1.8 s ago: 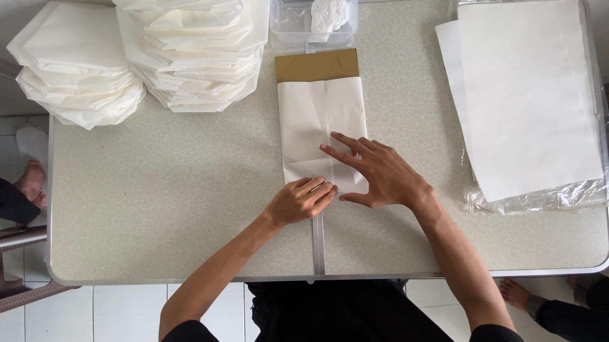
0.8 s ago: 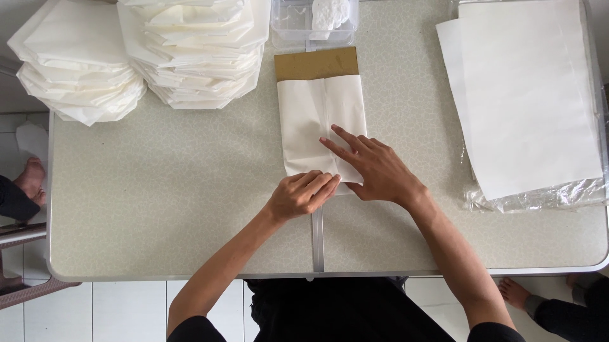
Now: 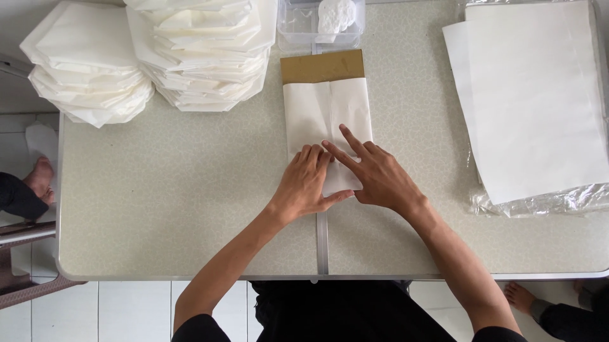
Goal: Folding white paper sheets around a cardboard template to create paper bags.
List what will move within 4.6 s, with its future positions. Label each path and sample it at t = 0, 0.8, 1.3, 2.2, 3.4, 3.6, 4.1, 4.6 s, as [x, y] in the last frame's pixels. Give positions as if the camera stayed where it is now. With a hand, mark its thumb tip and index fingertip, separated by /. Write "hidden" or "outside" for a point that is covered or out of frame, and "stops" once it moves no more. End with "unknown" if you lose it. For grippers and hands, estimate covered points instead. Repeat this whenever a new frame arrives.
left hand: [353, 194]/[330, 161] [334, 161]/[340, 155] [341, 165]/[343, 147] [339, 163]/[346, 148] [341, 147]/[348, 140] [343, 146]/[348, 140] [310, 159]/[326, 130] [326, 188]/[311, 158]
right hand: [363, 188]/[325, 146] [344, 168]/[351, 116] [359, 169]/[355, 114] [352, 160]/[353, 114] [361, 158]/[355, 116] [360, 159]/[355, 119] [356, 154]/[354, 117] [354, 164]/[352, 120]

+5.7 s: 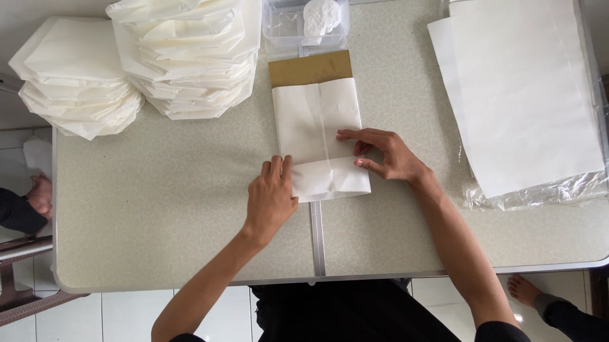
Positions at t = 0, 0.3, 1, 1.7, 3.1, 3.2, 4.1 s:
left hand: [292, 198]/[287, 162] [292, 200]/[288, 170] [312, 204]/[290, 169] [300, 183]/[304, 166] [328, 152]/[326, 151] [327, 149]/[328, 148] [318, 151]/[325, 135]
right hand: [352, 164]/[341, 132] [351, 161]/[341, 134] [352, 158]/[341, 133] [353, 158]/[341, 134] [351, 177]/[342, 132] [350, 177]/[342, 132] [349, 155]/[344, 130]

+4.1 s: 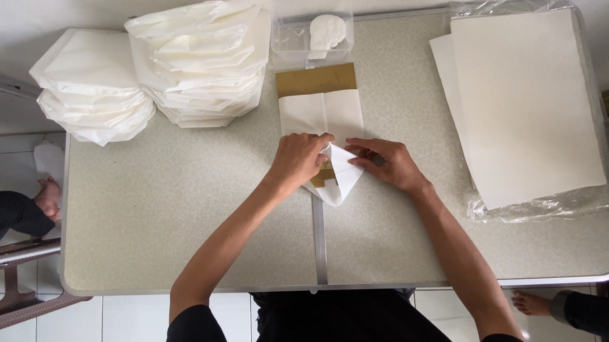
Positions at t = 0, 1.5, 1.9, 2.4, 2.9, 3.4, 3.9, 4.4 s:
left hand: [321, 160]/[329, 145] [335, 146]/[317, 102] [336, 130]/[316, 100] [325, 119]/[318, 107] [313, 154]/[317, 151] [323, 146]/[311, 152] [331, 131]/[329, 105] [310, 151]/[308, 126]
right hand: [352, 165]/[347, 140] [328, 137]/[356, 87] [342, 131]/[355, 99] [352, 156]/[351, 131] [337, 149]/[336, 140] [335, 125]/[328, 125] [299, 160]/[318, 106] [305, 136]/[330, 87]

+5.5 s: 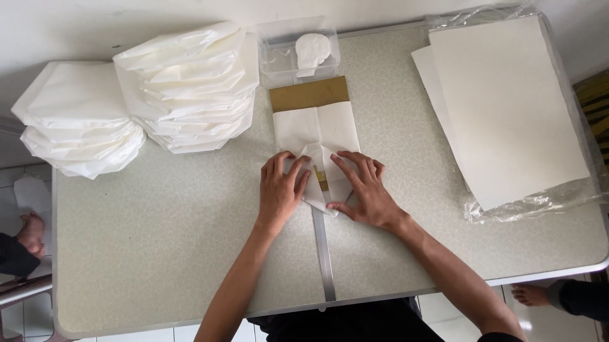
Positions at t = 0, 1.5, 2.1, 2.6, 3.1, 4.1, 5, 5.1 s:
left hand: [309, 172]/[307, 159] [309, 174]/[300, 152] [306, 170]/[308, 165] [316, 180]/[318, 172] [340, 214]/[330, 201] [330, 184]/[329, 181] [312, 174]/[306, 166] [312, 175]/[307, 166]
right hand: [326, 207]/[329, 157] [334, 165]/[330, 150] [334, 164]/[334, 158] [335, 174]/[334, 167] [332, 181]/[325, 179] [336, 187]/[327, 182] [327, 183]/[322, 176] [327, 182]/[322, 157]

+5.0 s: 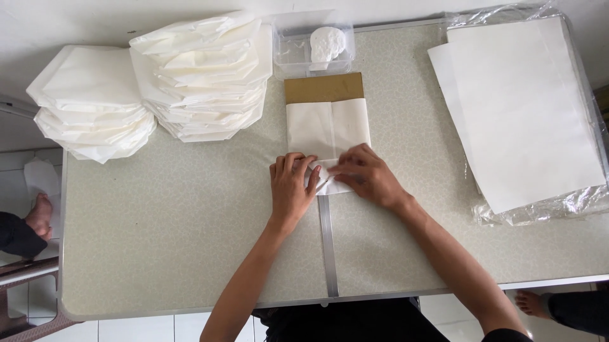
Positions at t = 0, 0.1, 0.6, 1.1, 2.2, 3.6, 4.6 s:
gold cardboard template: [324, 88] [324, 88] [324, 88] [324, 88] [334, 60] [294, 86] [262, 153]
left hand: [320, 169]/[314, 160] [320, 170]/[315, 160] [326, 188]/[327, 185] [329, 195]/[324, 195] [308, 172]/[296, 168] [316, 179]/[312, 168] [253, 170]/[237, 166]
right hand: [335, 178]/[330, 171] [335, 177]/[331, 152] [342, 186]/[340, 180] [359, 150]/[360, 136] [371, 153]/[389, 118] [342, 177]/[349, 148] [374, 145]/[385, 118]

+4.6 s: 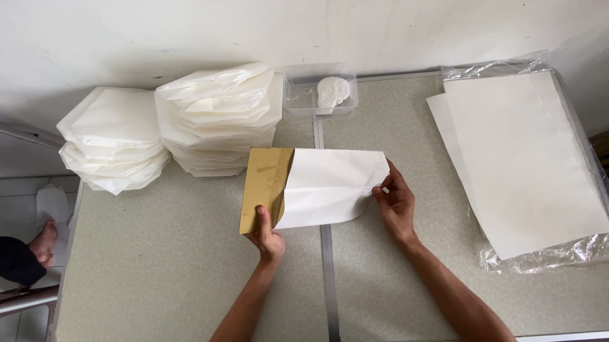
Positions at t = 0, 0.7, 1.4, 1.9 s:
white paper bag: [331, 186] [403, 136] [379, 88] [185, 80]
gold cardboard template: [268, 190] [298, 213] [347, 212] [346, 216]
left hand: [258, 206]/[243, 202] [253, 183]/[250, 180] [296, 186]/[311, 177] [298, 192]/[314, 181]
right hand: [377, 187]/[388, 161] [430, 175]/[443, 162] [418, 160]/[433, 152] [229, 76]/[186, 79]

